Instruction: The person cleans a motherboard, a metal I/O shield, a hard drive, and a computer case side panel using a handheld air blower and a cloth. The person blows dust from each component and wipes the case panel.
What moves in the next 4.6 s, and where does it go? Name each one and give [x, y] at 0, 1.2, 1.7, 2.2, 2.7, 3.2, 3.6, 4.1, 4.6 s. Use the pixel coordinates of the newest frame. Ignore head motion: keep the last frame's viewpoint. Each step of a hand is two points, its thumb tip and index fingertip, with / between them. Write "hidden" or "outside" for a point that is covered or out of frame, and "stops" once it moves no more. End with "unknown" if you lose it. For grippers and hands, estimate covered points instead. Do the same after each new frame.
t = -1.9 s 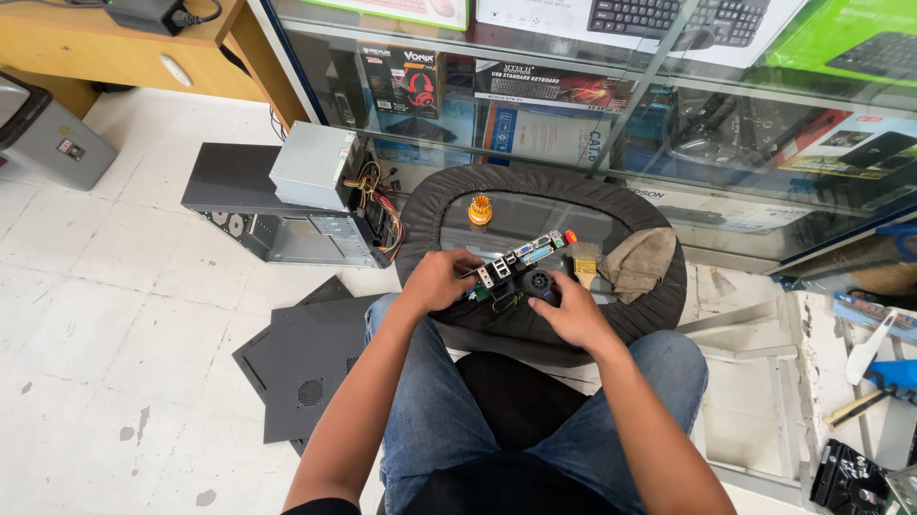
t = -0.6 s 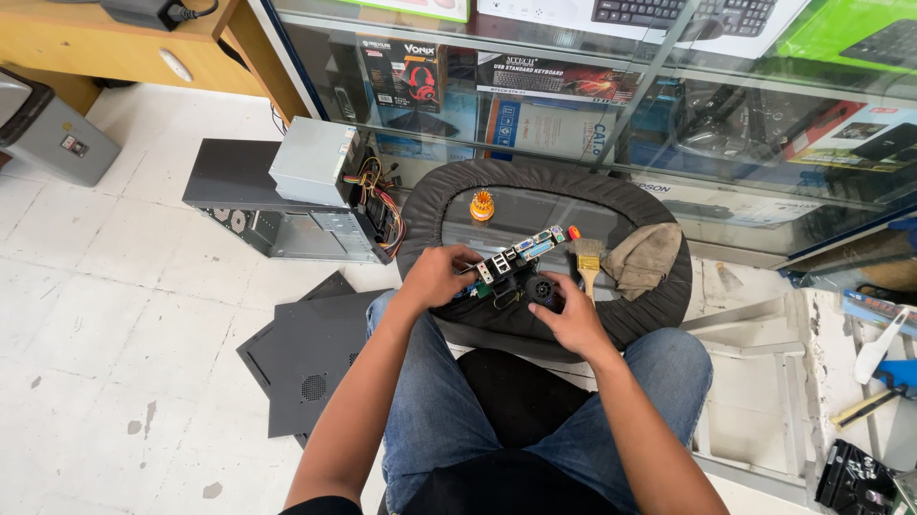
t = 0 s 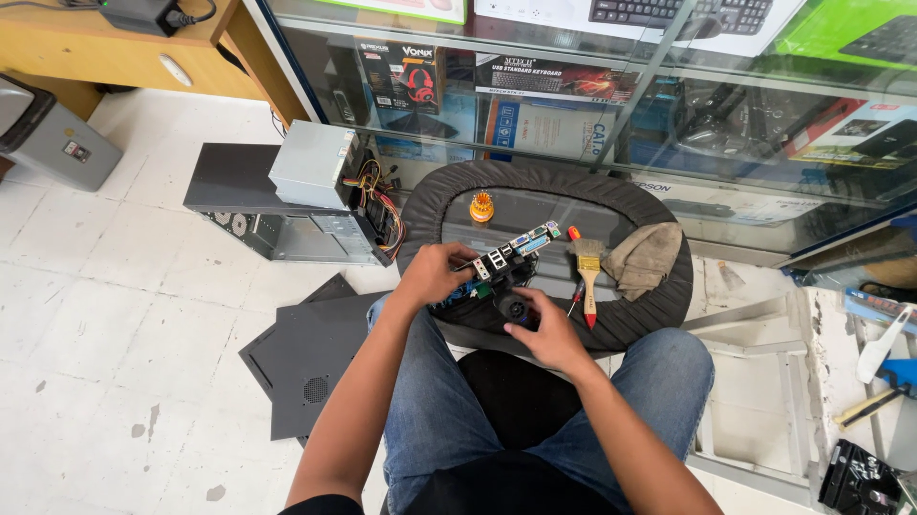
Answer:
motherboard with CPU fan: [500, 269] [515, 274] [509, 291] [514, 284] [488, 247] [479, 217] [481, 227] [488, 239] [495, 262]
black handheld air blower: [514, 308] [564, 295] [605, 308] [590, 311] [593, 306] [531, 316] [565, 295] [597, 291] [607, 283]
left hand: [475, 271]/[475, 255] [482, 287]/[491, 268] [488, 318]/[518, 299] [489, 309]/[519, 288] [460, 263]/[467, 235] [441, 249]/[434, 232] [449, 255]/[440, 236] [441, 270]/[443, 253] [435, 289]/[441, 265]
right hand: [509, 328]/[515, 286] [541, 301]/[550, 290] [590, 307]/[602, 306] [576, 315]/[589, 309] [577, 307]/[589, 302] [514, 325]/[534, 296] [539, 302]/[570, 278] [577, 304]/[581, 279] [593, 308]/[597, 265]

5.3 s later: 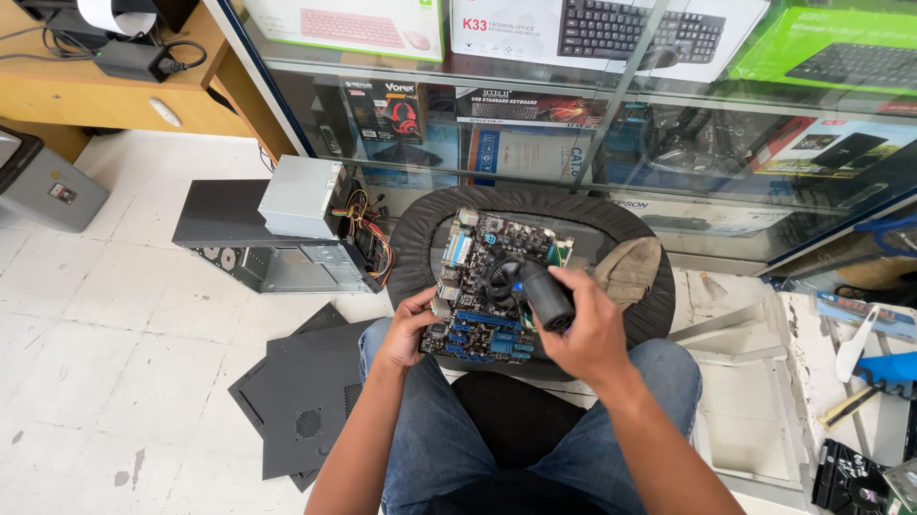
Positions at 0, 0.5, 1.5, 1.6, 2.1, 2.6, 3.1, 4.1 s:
motherboard with CPU fan: [494, 289] [481, 266] [487, 271] [486, 271] [486, 271] [487, 274] [487, 277] [494, 301]
black handheld air blower: [546, 296] [543, 315] [548, 312] [551, 310] [559, 304] [566, 302] [576, 287] [559, 225]
left hand: [443, 315]/[448, 284] [431, 303]/[431, 273] [431, 306]/[432, 277] [433, 306]/[434, 274] [432, 306]/[434, 275] [433, 308]/[435, 280] [436, 310]/[438, 279] [454, 326]/[454, 295]
right hand: [538, 307]/[553, 273] [531, 319]/[556, 290] [533, 319]/[556, 289] [534, 319]/[560, 291] [543, 315]/[567, 290] [548, 311]/[574, 287] [555, 308]/[581, 276] [549, 256]/[548, 219]

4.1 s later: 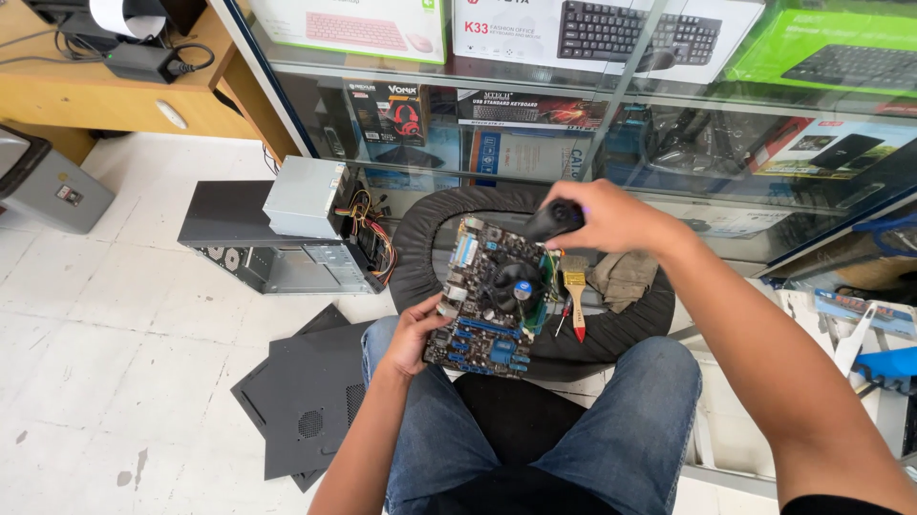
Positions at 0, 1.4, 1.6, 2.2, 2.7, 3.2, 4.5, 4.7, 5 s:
motherboard with CPU fan: [493, 298] [497, 305] [497, 305] [497, 310] [491, 292] [478, 292] [482, 242] [478, 241] [478, 233]
black handheld air blower: [556, 220] [513, 268] [513, 268] [490, 259] [484, 289] [490, 283] [505, 344] [531, 327] [509, 330]
left hand: [453, 322]/[454, 292] [458, 325]/[459, 295] [458, 325]/[460, 296] [461, 325]/[461, 295] [461, 313]/[460, 286] [455, 311]/[459, 280] [451, 270]/[431, 268] [446, 273]/[435, 257] [446, 271]/[436, 247]
right hand: [546, 250]/[545, 215] [531, 280]/[510, 253] [531, 283]/[510, 255] [493, 278]/[477, 254] [492, 302]/[477, 275] [499, 298]/[486, 268] [489, 355]/[512, 324] [514, 333]/[544, 309] [494, 341]/[511, 315]

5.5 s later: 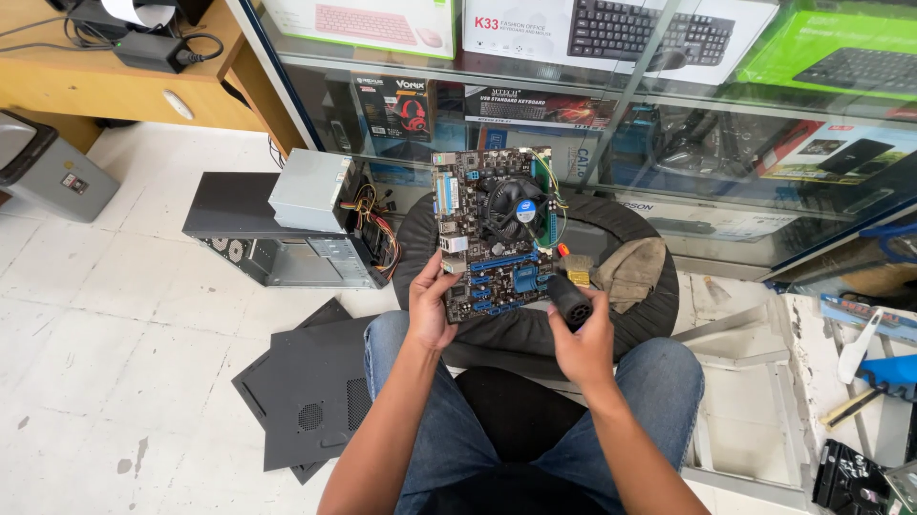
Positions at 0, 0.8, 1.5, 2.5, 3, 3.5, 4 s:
motherboard with CPU fan: [496, 233] [501, 240] [502, 241] [477, 276] stops
black handheld air blower: [569, 302] [520, 284] [529, 241] [546, 295] stops
left hand: [458, 275]/[447, 246] [470, 282]/[460, 247] [466, 284]/[456, 252] [449, 303]/[439, 279] stops
right hand: [551, 309]/[574, 294] [500, 291]/[519, 262] [516, 251]/[535, 231] [559, 307]/[539, 261] [552, 296]/[544, 252] stops

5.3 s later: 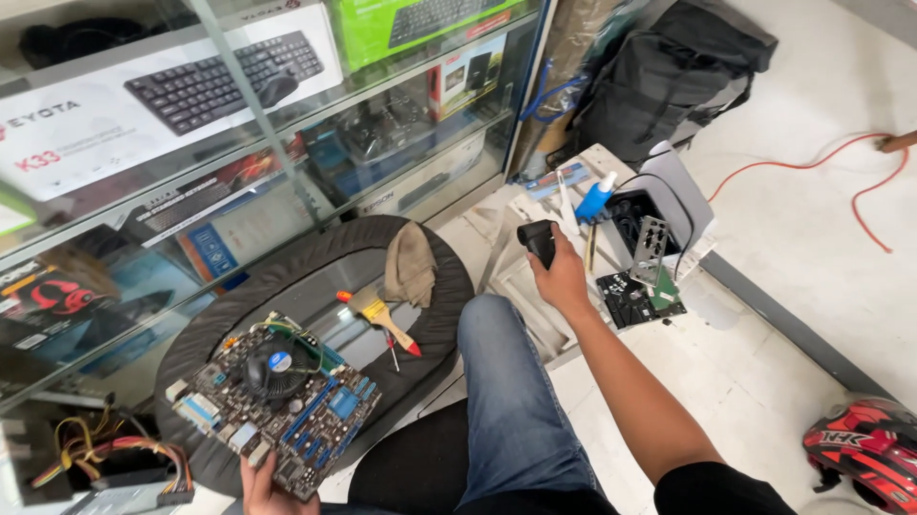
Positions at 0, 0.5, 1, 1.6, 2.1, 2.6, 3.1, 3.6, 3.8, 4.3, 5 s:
motherboard with CPU fan: [275, 402] [282, 400] [287, 399] [317, 405] [285, 448] outside outside outside outside outside outside
black handheld air blower: [539, 242] [553, 220] [554, 234] stops
right hand: [528, 254]/[552, 221] [548, 234]/[558, 213] [471, 285]/[473, 273] [374, 366]/[369, 369] [332, 395]/[347, 415] [339, 404]/[335, 399] [420, 320]/[425, 323] [445, 313]/[450, 312] [454, 315]/[459, 316] [456, 325]/[459, 323] [641, 299]/[645, 297]

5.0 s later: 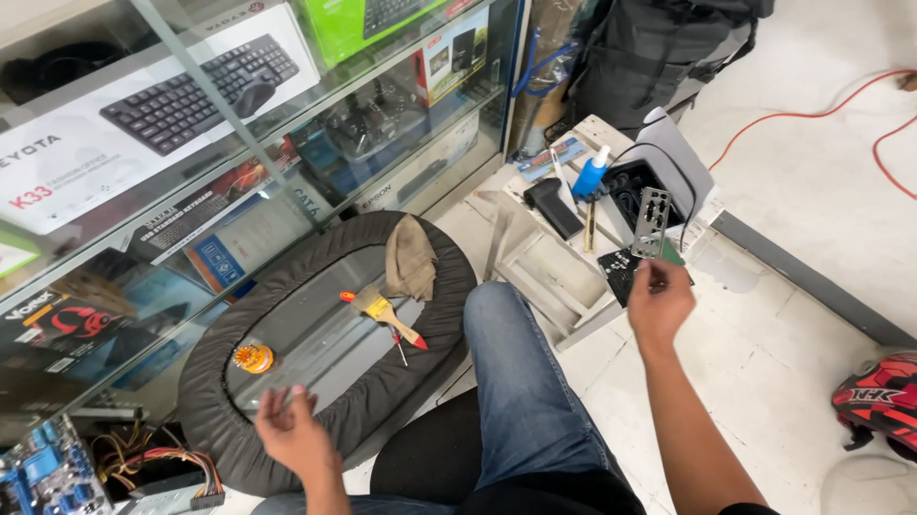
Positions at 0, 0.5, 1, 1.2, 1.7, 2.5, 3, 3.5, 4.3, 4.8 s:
metal I/O shield: [652, 223] [652, 221] [593, 216] [465, 277] [312, 394] [298, 401] [299, 400] [298, 404] [321, 399] [315, 399]
wooden-handled paintbrush: [385, 313] [385, 313] [385, 313] [385, 313] [384, 313] [333, 388] [330, 415] [342, 401] [341, 332] [356, 432]
left hand: [295, 391]/[270, 393] [369, 386]/[352, 378] [405, 369]/[401, 355] [427, 349]/[433, 329] [291, 409]/[333, 376] [234, 459]/[294, 392] [247, 467]/[298, 394] [239, 468]/[292, 390] [319, 412]/[308, 387] [282, 417]/[315, 371]
right hand: [645, 263]/[650, 261] [654, 247]/[655, 257] [592, 264]/[596, 259] [492, 320]/[493, 311] [391, 341]/[404, 326] [353, 374]/[336, 368] [344, 388]/[339, 378] [360, 390]/[356, 380] [372, 329]/[359, 325] [376, 407]/[365, 403]

